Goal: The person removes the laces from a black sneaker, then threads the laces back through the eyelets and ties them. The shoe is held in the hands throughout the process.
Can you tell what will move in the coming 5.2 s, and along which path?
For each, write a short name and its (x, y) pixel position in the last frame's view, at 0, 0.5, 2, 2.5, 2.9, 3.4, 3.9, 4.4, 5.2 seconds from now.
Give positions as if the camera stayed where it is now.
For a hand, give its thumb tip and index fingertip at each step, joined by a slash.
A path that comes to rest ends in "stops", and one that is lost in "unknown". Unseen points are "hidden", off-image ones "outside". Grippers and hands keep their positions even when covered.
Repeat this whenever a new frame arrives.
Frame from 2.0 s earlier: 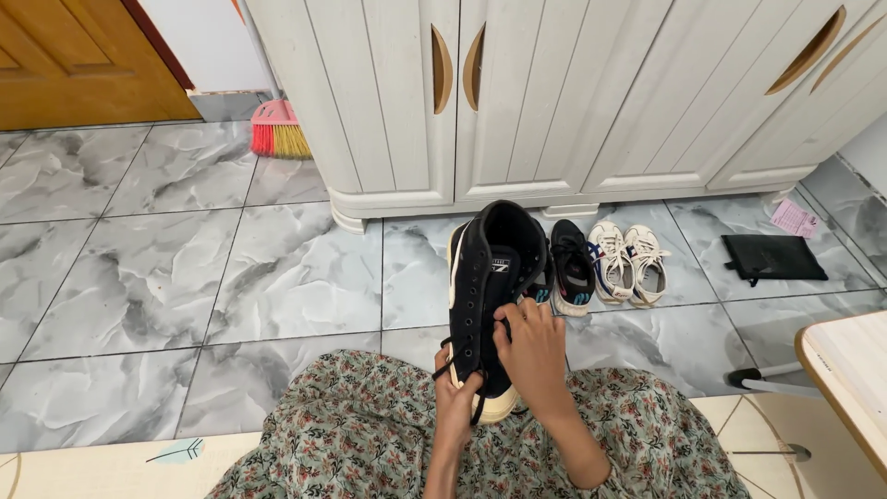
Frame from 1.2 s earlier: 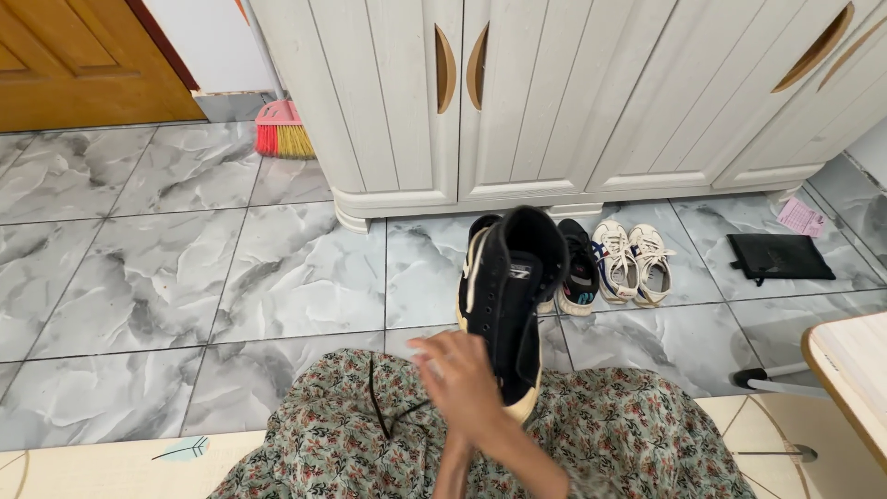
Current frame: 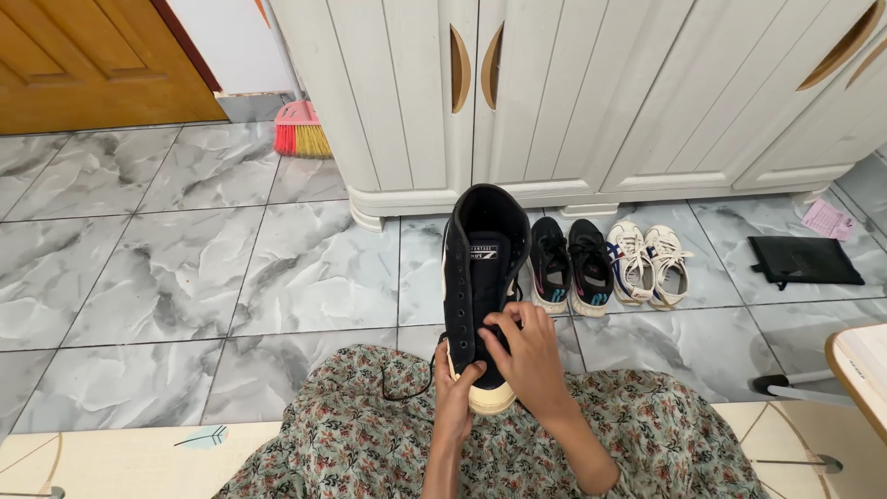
black high-top sneaker with cream toe: (482, 298) (481, 300) (474, 300) (440, 295) (418, 274) (437, 274) (447, 271) stops
black shoelace: (474, 340) (564, 329) (536, 360) (525, 363) (510, 364) (510, 366) (525, 359) (536, 355) (517, 362)
left hand: (483, 365)/(458, 335) (483, 365)/(460, 335) (479, 370)/(460, 342) (450, 356)/(431, 337) (421, 317)/(408, 309) (431, 314)/(413, 302) (490, 333)/(501, 340) (506, 313)/(514, 312) (490, 298)/(502, 285)
right hand: (482, 337)/(491, 320) (613, 297)/(628, 289) (588, 306)/(595, 310) (556, 314)/(558, 314) (519, 331)/(522, 327) (509, 363)/(515, 343) (520, 316)/(519, 317) (541, 316)/(527, 320) (535, 310)/(553, 273)

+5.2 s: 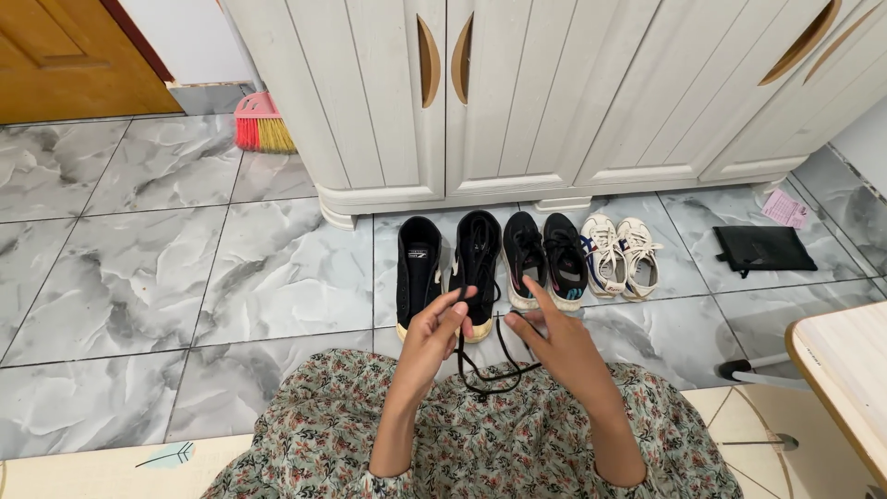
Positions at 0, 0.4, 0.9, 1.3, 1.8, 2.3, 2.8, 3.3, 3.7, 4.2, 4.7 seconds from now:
black shoelace: (491, 371) (489, 359) (486, 355) (449, 283) (457, 315) (415, 305) (425, 310) (435, 319) (444, 324) (478, 347) (409, 369)
left hand: (462, 307)/(474, 292) (422, 308)/(432, 303) (466, 308)/(475, 314) (360, 256)/(383, 270) (418, 268)/(413, 293) (280, 303)/(274, 300) (296, 328)/(289, 307) (302, 323)/(306, 318) (313, 336)/(304, 324) (413, 342)/(409, 307) (479, 323)/(498, 357)
right hand: (508, 317)/(524, 277) (485, 308)/(482, 305) (480, 301)/(483, 315) (513, 309)/(520, 320) (475, 312)/(467, 330) (561, 280)/(561, 303) (567, 266)/(575, 285) (564, 269)/(580, 287) (578, 260)/(584, 281) (520, 290)/(529, 308) (457, 385)/(482, 381)

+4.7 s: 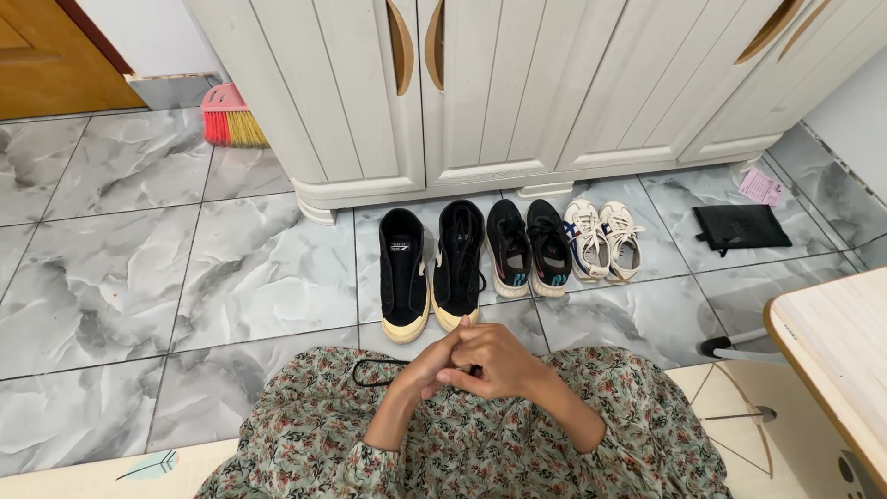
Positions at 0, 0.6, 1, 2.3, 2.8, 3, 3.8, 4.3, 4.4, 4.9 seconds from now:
black high-top sneaker with cream toe: (402, 273) (402, 273) (402, 273) (405, 273) (401, 267) (393, 257) (428, 372) (434, 374) (436, 372) (437, 392)
black shoelace: (395, 366) (460, 329) (411, 365) (464, 349) (452, 347) (445, 348) (501, 397) (504, 402) (507, 397) (377, 394)
left hand: (465, 315)/(485, 348) (452, 329)/(456, 356) (456, 340)/(468, 360) (409, 254)/(402, 217) (400, 252)/(389, 253) (382, 251)/(382, 262) (380, 367)/(373, 379) (406, 371)/(399, 374) (403, 385)/(400, 379) (464, 404)/(463, 367)
right hand: (443, 381)/(469, 374) (485, 324)/(479, 323) (489, 345)/(477, 369) (495, 357)/(484, 361) (501, 367)/(490, 377) (496, 353)/(485, 363) (480, 353)/(499, 332) (482, 356)/(496, 333) (480, 353)/(491, 330) (464, 347)/(474, 317)

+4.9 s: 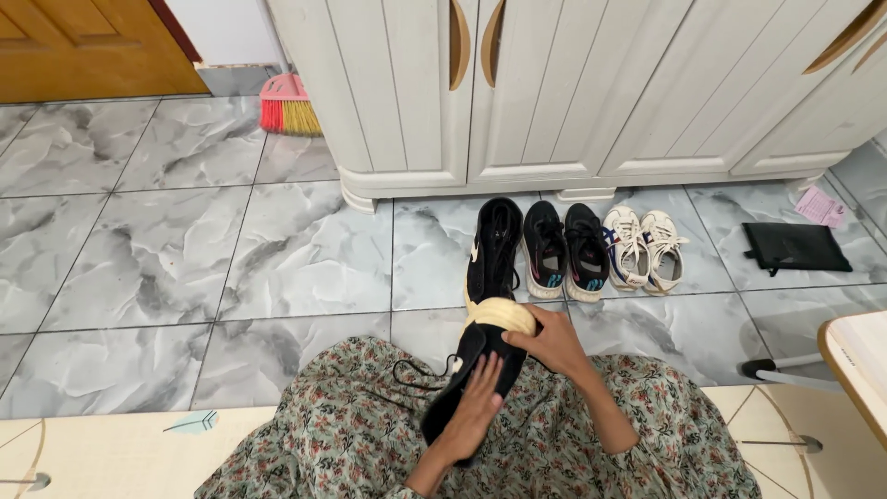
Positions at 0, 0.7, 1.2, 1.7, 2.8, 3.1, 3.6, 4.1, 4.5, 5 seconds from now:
black high-top sneaker with cream toe: (475, 377) (472, 366) (469, 361) (473, 360) (473, 363) (477, 367) (493, 366) (489, 373) stops
black shoelace: (416, 374) (529, 344) (516, 336) (510, 337) (518, 383) (519, 386) (445, 376) (452, 341) (448, 332) (442, 320)
left hand: (499, 393)/(500, 359) (491, 349)/(494, 338) (486, 338)/(490, 332) (491, 338)/(495, 330) (490, 336)/(499, 332) (482, 335)/(488, 337) (412, 332)/(387, 321) (452, 333)/(449, 334) (450, 327)/(432, 314) (442, 319)/(442, 317)
right hand: (504, 338)/(514, 311) (521, 305)/(519, 297) (526, 327)/(516, 326) (509, 334)/(503, 327) (490, 335)/(520, 299) (496, 330)/(510, 299) (510, 328)/(520, 297) (500, 337)/(508, 301) (494, 331)/(502, 295) (491, 332)/(498, 296)

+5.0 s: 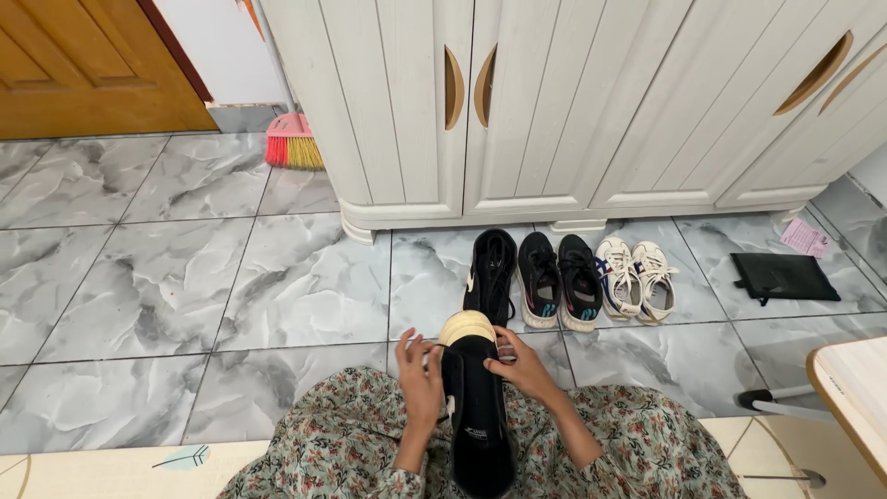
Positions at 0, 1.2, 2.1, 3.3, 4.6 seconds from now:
black high-top sneaker with cream toe: (475, 402) (477, 374) (491, 381) stops
black shoelace: (435, 351) (455, 356) (528, 366) (521, 343) (531, 349)
left hand: (435, 350)/(436, 347) (455, 349)/(449, 335) (458, 344)/(453, 352) (497, 278)/(490, 257) (486, 370)/(476, 351)
right hand: (484, 362)/(491, 327) (486, 332)/(498, 317) (528, 334)/(536, 355) (517, 365)/(512, 381) (532, 298)/(525, 290)

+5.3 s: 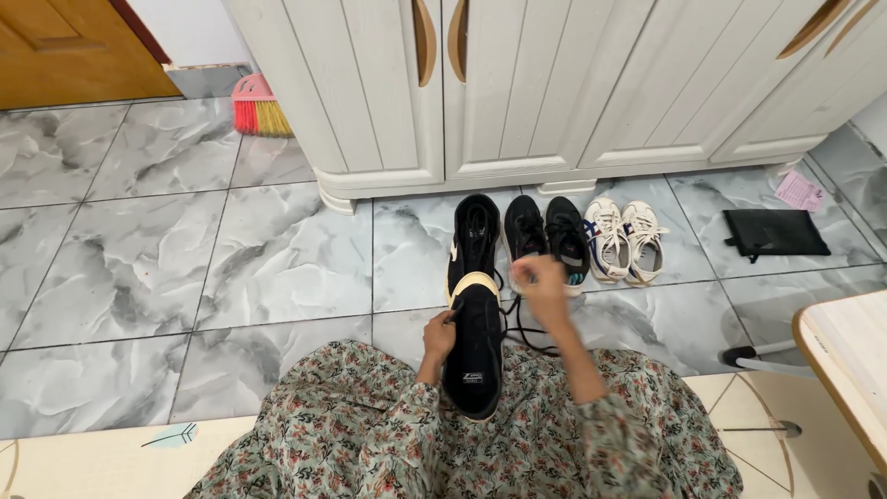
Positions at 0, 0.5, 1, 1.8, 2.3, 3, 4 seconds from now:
black shoelace: (517, 319) (534, 335) (532, 332) (534, 328) (535, 330) (410, 304) (442, 304)
left hand: (451, 319)/(454, 308) (452, 323)/(456, 311) (453, 324)/(457, 309) (452, 321)/(457, 309) (454, 317)/(462, 307) (348, 279)/(359, 285) (420, 307)/(420, 299)
right hand: (514, 271)/(515, 267) (471, 311)/(471, 309) (470, 313)/(472, 312) (467, 315)/(470, 312) (469, 314)/(472, 311) (483, 344)/(511, 309) (495, 340)/(510, 318)

